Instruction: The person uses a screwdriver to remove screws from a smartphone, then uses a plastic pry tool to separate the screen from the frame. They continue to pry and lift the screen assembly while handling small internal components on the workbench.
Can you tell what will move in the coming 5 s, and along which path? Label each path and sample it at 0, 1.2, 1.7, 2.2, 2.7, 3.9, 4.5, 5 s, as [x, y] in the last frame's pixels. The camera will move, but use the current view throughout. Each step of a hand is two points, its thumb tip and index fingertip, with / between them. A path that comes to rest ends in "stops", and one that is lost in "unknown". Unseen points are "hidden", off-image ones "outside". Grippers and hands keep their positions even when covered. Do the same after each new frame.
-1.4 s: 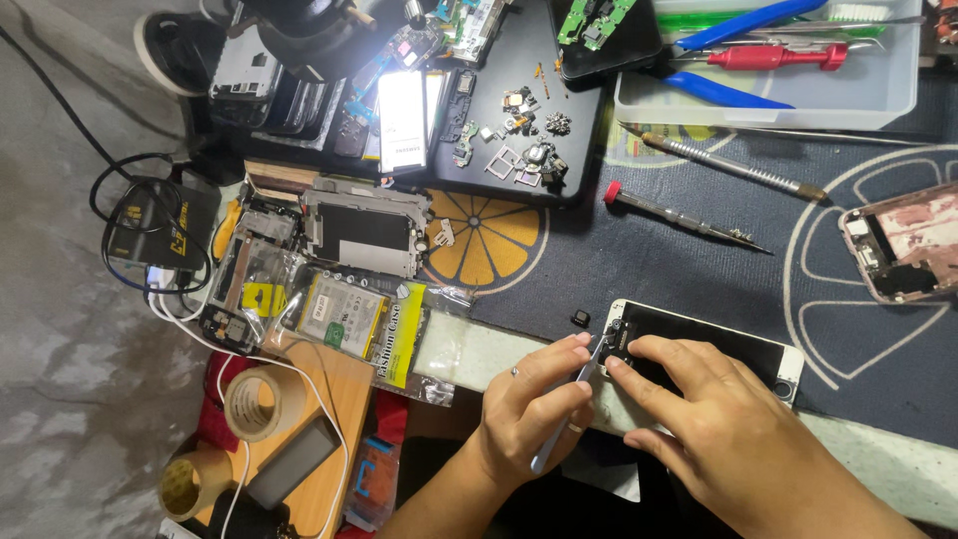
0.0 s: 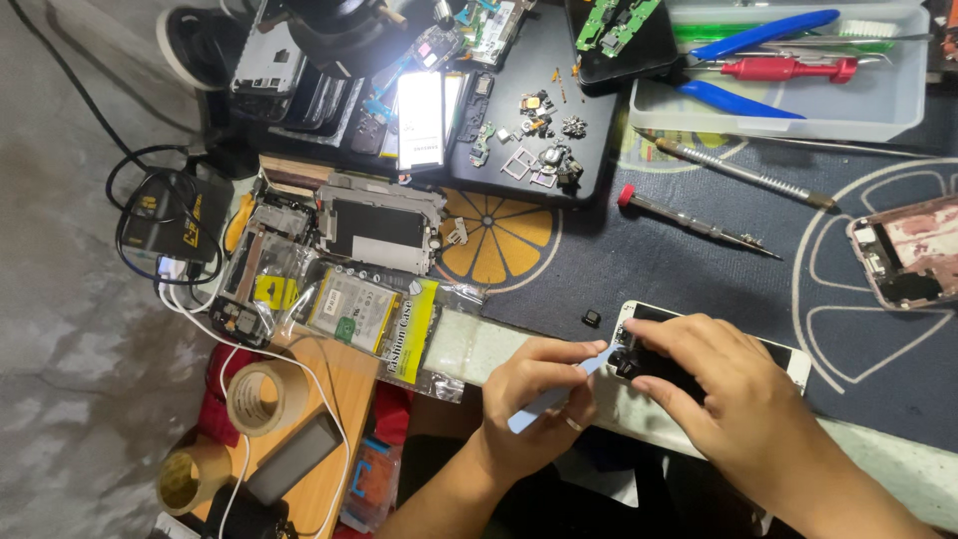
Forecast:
light blue tweezers: [557, 392] [547, 405] [562, 413] [560, 401] [541, 402] [555, 395] [553, 390] [546, 391]
left hand: [594, 387]/[579, 369] [587, 390]/[561, 379] [596, 395]/[580, 387] [592, 378]/[572, 373] [582, 382]/[552, 376] [594, 373]/[568, 370] [588, 369]/[566, 367] [583, 372]/[560, 369]
right hand: [643, 387]/[638, 332] [658, 417]/[636, 367] [646, 399]/[651, 366] [646, 394]/[651, 365] [637, 379]/[642, 347] [680, 367]/[653, 334] [682, 373]/[648, 336] [672, 377]/[632, 333]

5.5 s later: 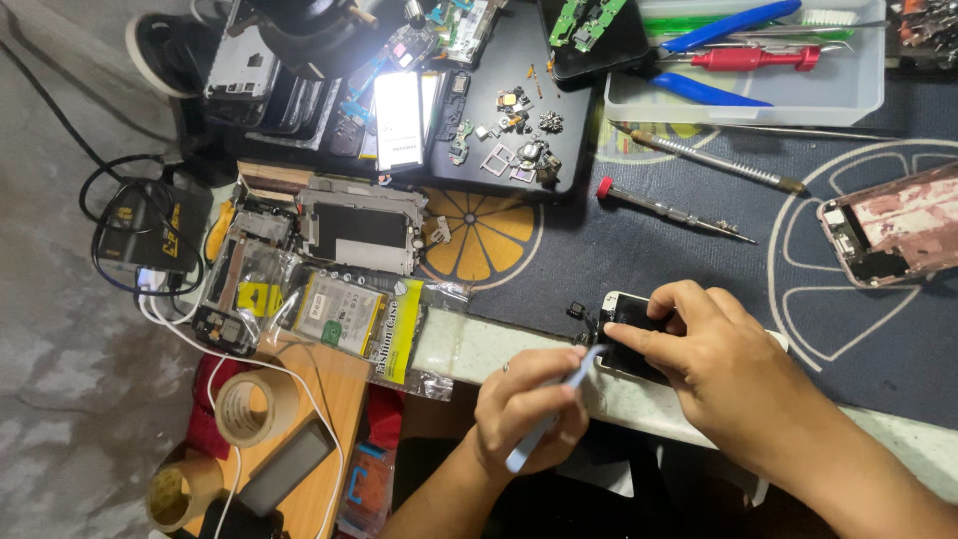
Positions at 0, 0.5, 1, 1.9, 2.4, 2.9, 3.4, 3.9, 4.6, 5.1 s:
light blue tweezers: [551, 410] [547, 392] [517, 395] [496, 380] [535, 389] [557, 405] [521, 404] [524, 405] [500, 391] [500, 390]
small black earpiece speaker: [576, 310] [576, 310] [576, 310] [576, 310] [576, 310] [576, 310] [576, 310] [576, 310] [590, 290] [599, 276]
left hand: [580, 389]/[566, 384] [592, 376]/[561, 368] [551, 371]/[521, 375] [527, 366]/[498, 360] [570, 371]/[547, 361] [587, 392]/[568, 377] [555, 380]/[527, 378] [560, 385]/[532, 381] [534, 369]/[504, 366] [535, 368]/[509, 367]
right hand: [663, 366]/[605, 323] outside [773, 369]/[774, 312] [631, 355]/[625, 330] [630, 359]/[626, 332] [622, 350]/[613, 322] [650, 367]/[621, 342] [651, 367]/[629, 346] [580, 328]/[583, 296] [614, 281]/[613, 272]

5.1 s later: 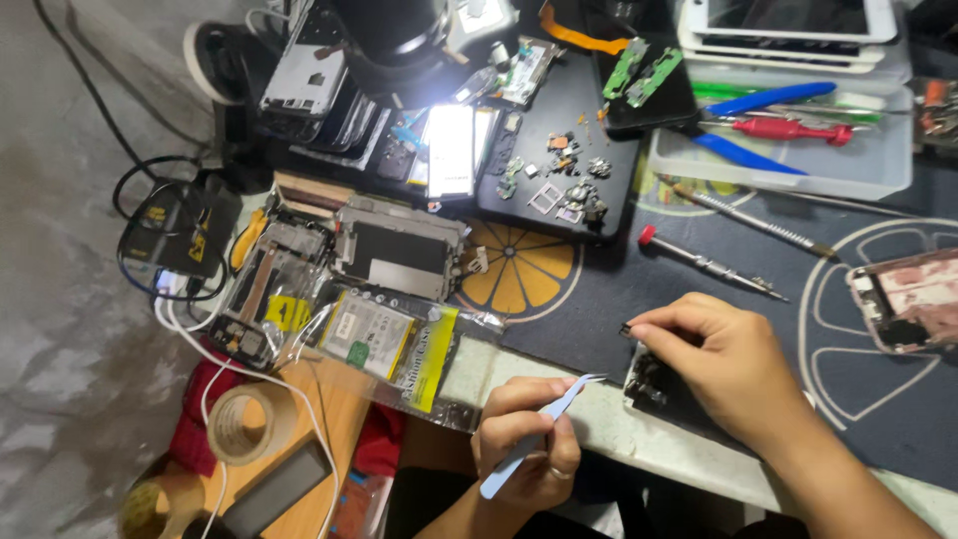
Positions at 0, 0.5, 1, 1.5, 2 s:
light blue tweezers: [533, 436] [534, 437] [539, 439] [544, 442] [582, 429]
small black earpiece speaker: [626, 329] [650, 314] [654, 319] [655, 325] [648, 294]
left hand: [568, 415]/[544, 413] [569, 416]/[548, 420] [571, 417]/[549, 417] [581, 426]/[554, 424] [612, 414]/[589, 417]
right hand: [641, 335]/[637, 326] [677, 312]/[662, 318] [679, 312]/[664, 319] [675, 320]/[663, 325] [666, 298]/[665, 289]

